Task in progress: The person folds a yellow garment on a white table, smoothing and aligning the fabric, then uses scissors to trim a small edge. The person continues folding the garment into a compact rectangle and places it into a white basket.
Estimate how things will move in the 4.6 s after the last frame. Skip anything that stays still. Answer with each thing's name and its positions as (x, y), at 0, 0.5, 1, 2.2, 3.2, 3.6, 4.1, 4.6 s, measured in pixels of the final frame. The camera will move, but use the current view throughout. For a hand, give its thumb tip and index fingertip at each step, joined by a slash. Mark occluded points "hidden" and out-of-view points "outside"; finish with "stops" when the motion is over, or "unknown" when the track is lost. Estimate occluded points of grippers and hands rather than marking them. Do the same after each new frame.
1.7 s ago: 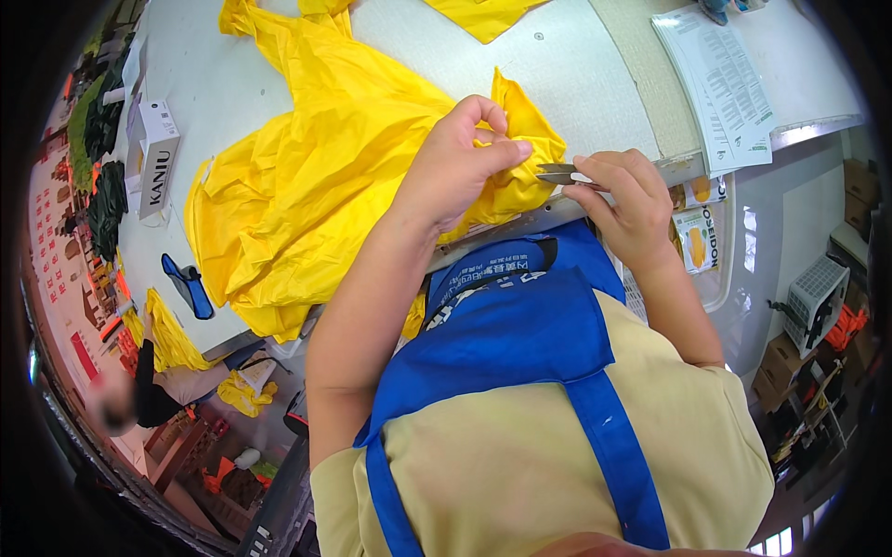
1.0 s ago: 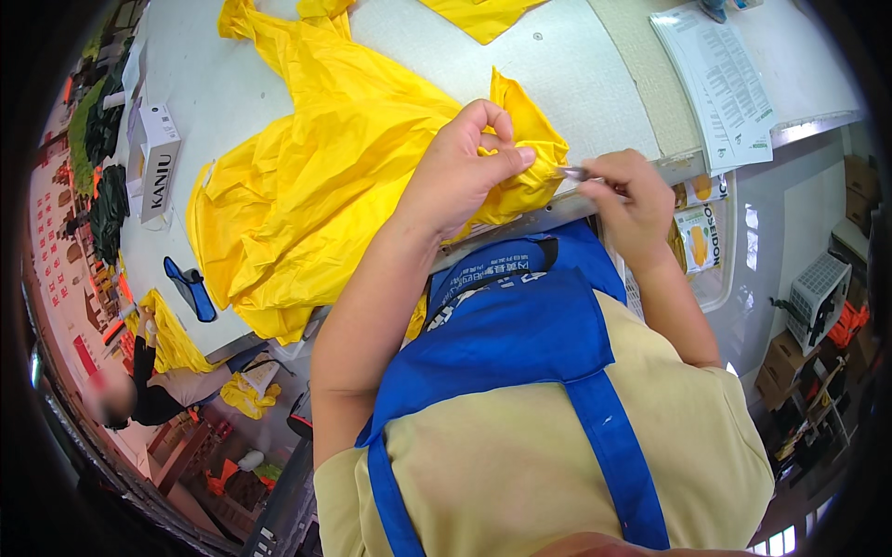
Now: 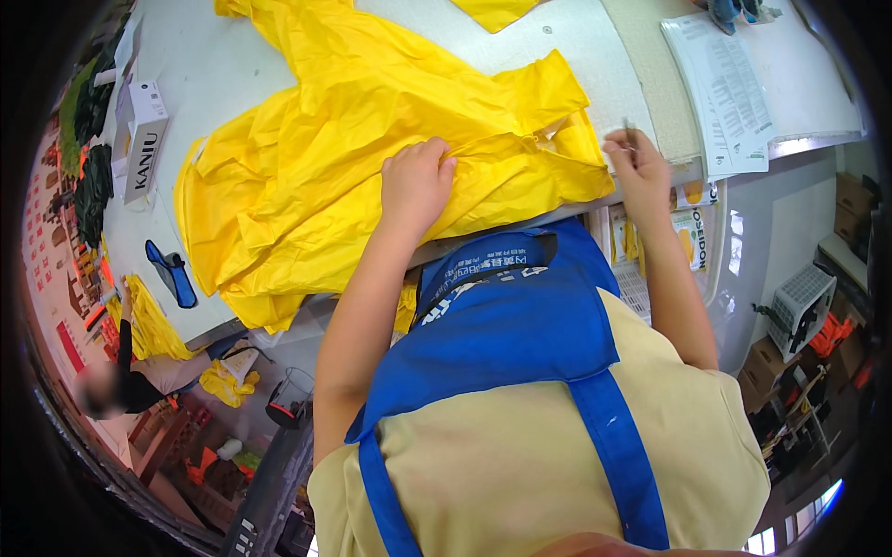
yellow raincoat garment: (355, 160) (357, 159) (353, 159) (363, 171) stops
small thread snips: (629, 136) (599, 129) (622, 131) (584, 107) (578, 140) (580, 147) (583, 144) (567, 164)
left hand: (452, 168)/(445, 151) (539, 156)/(550, 135) (541, 156)/(541, 138) (522, 205)/(518, 190) (532, 166)/(526, 151) (535, 166)/(529, 161) (512, 157)/(505, 156) (524, 172)/(518, 155)
right hand: (605, 146)/(609, 141) (586, 155)/(592, 137) (618, 154)/(628, 135) (563, 122)/(567, 131) (558, 148)/(555, 160) (556, 159)/(557, 169) (564, 155)/(556, 167) (573, 181)/(583, 160)

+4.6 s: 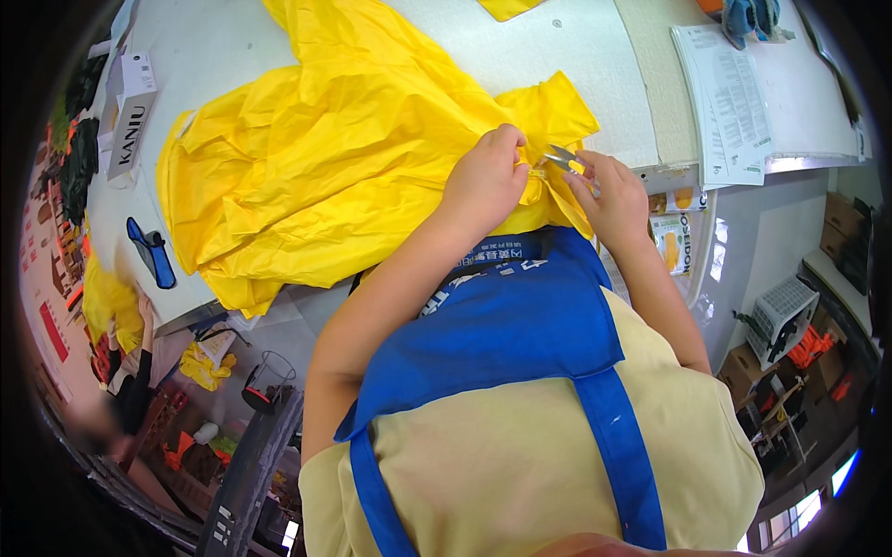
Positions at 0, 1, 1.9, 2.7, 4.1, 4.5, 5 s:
yellow raincoat garment: (355, 156) (354, 159) (349, 160) (374, 142) (336, 149) (320, 179) (304, 157)
small thread snips: (569, 160) (612, 105) (612, 105) hidden hidden hidden hidden
left hand: (521, 164)/(516, 146) (514, 186)/(513, 175) (524, 159)/(515, 158) (372, 191)/(365, 186) (355, 190)/(348, 189) (292, 257)/(287, 252) (283, 272)/(265, 270)
right hand: (570, 177)/(581, 156) (626, 111)/(648, 102) (530, 161)/(525, 136) (632, 79)/(650, 73) (495, 130)/(505, 120) (478, 87)/(483, 77) (319, 217)/(314, 208)

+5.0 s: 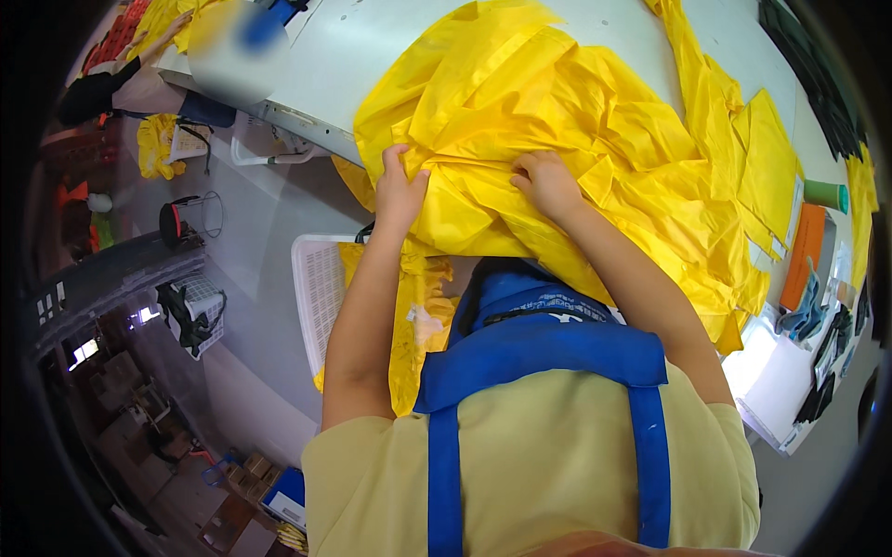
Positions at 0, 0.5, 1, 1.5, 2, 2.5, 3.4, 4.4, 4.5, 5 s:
yellow raincoat garment: (571, 139) (556, 130) (552, 123) (547, 130) (542, 128) (551, 138) (573, 168) (566, 204) (564, 194) (563, 153)
left hand: (426, 172)/(408, 150) (441, 154)/(416, 132) (434, 125)/(433, 114) (432, 152)/(421, 115) (445, 169)/(429, 131) (454, 178)/(434, 157) (417, 185)/(402, 161) (334, 131)/(317, 122) (368, 120)/(353, 120) (198, 90)/(214, 80)
right hand: (516, 179)/(517, 168) (524, 184)/(530, 176) (512, 172)/(515, 164) (461, 190)/(457, 183) (470, 183)/(467, 175) (476, 189)/(483, 181) (672, 145)/(685, 134) (788, 320)/(781, 303) (796, 314)/(785, 295) (844, 321)/(843, 298)

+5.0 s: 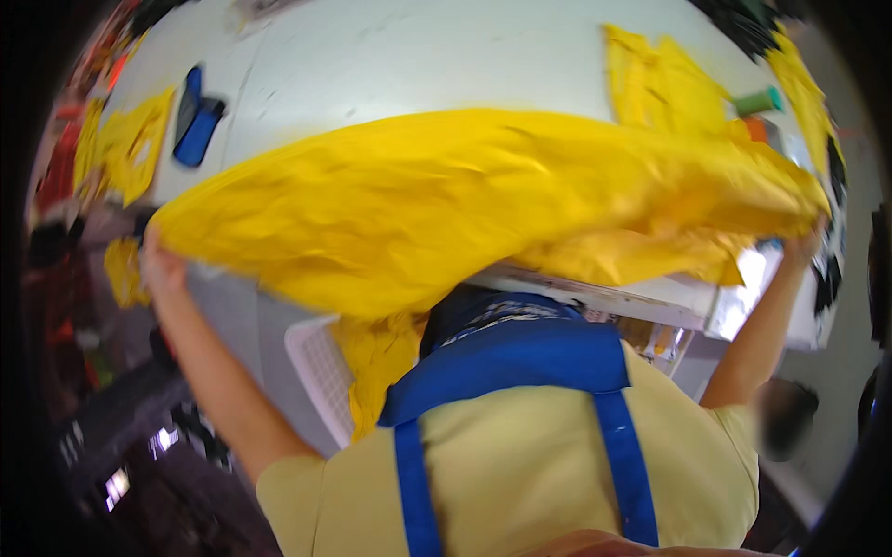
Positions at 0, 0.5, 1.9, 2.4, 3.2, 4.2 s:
yellow raincoat garment: (481, 195) (570, 211) (575, 195) (578, 180) (566, 186) (488, 195)
left hand: (154, 226)/(165, 212) (134, 265)/(144, 255) (535, 163)/(538, 136) (551, 153)/(557, 135) (555, 142)/(555, 142) (295, 175)/(273, 164)
right hand: (818, 208)/(809, 188) (803, 245)/(798, 220) (716, 247)/(721, 237) (745, 231)/(745, 222) (607, 179)/(609, 156) (658, 119)/(659, 138)

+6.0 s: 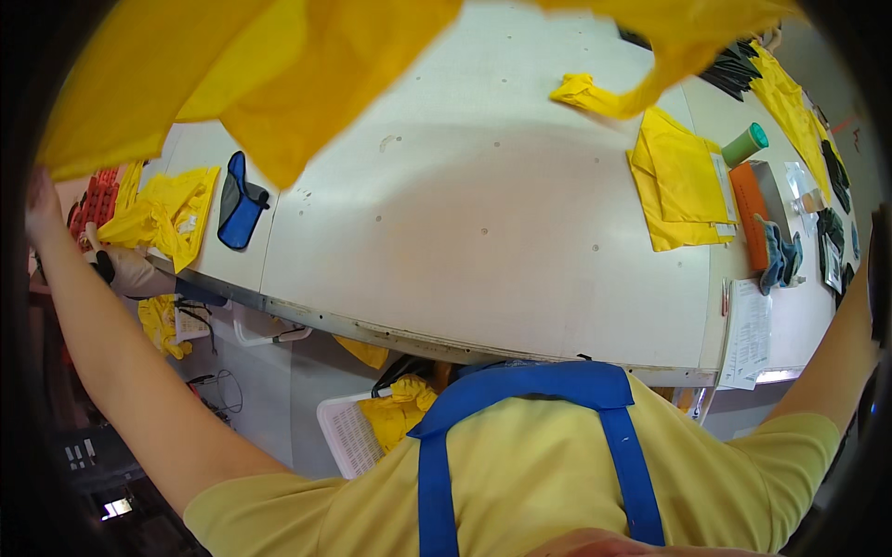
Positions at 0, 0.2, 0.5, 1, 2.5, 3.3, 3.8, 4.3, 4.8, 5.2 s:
yellow raincoat garment: hidden (217, 64) (489, 163) (530, 223) (520, 208) (489, 193) (492, 224) (509, 234) (555, 249) (594, 252)

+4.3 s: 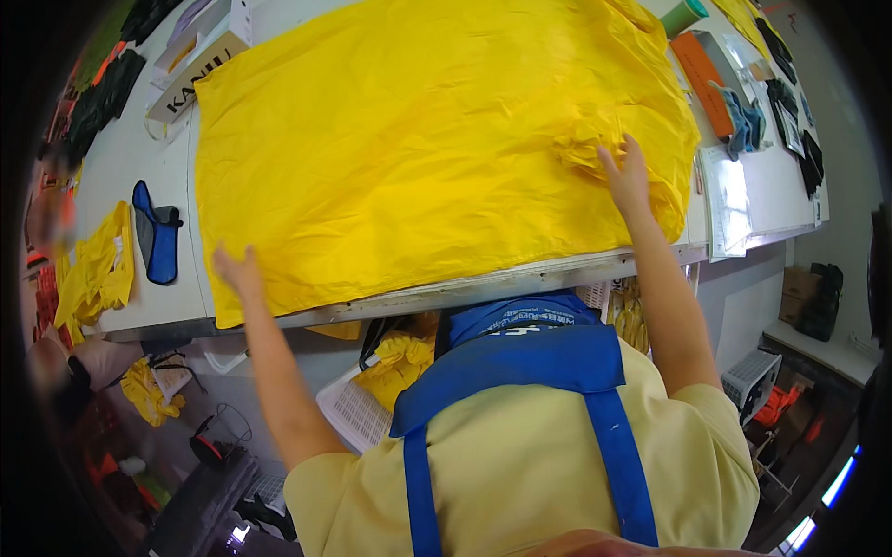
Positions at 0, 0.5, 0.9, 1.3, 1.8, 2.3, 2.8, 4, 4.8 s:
yellow raincoat garment: (439, 153) (502, 152) (551, 142) (579, 143) (580, 147) (582, 147) (579, 147) (549, 169) (479, 160)
small thread snips: (698, 177) (698, 177) (698, 177) (695, 166) (717, 219) (736, 182) (725, 203) (709, 194) (709, 194)
left hand: (255, 246)/(229, 237) (616, 205)/(604, 170) (628, 219)/(634, 196) (670, 230)/(679, 202) (686, 210)/(679, 193) (683, 214)/(676, 193) (694, 255)/(710, 210) (416, 277)/(416, 261) (366, 254)/(369, 257)
right hand: (607, 155)/(628, 141) (642, 212)/(639, 181) (686, 167)/(676, 146) (692, 172)/(695, 173) (719, 230)/(721, 199) (724, 199)/(720, 173) (691, 224)/(703, 211) (692, 158)/(678, 147) (593, 244)/(585, 215)

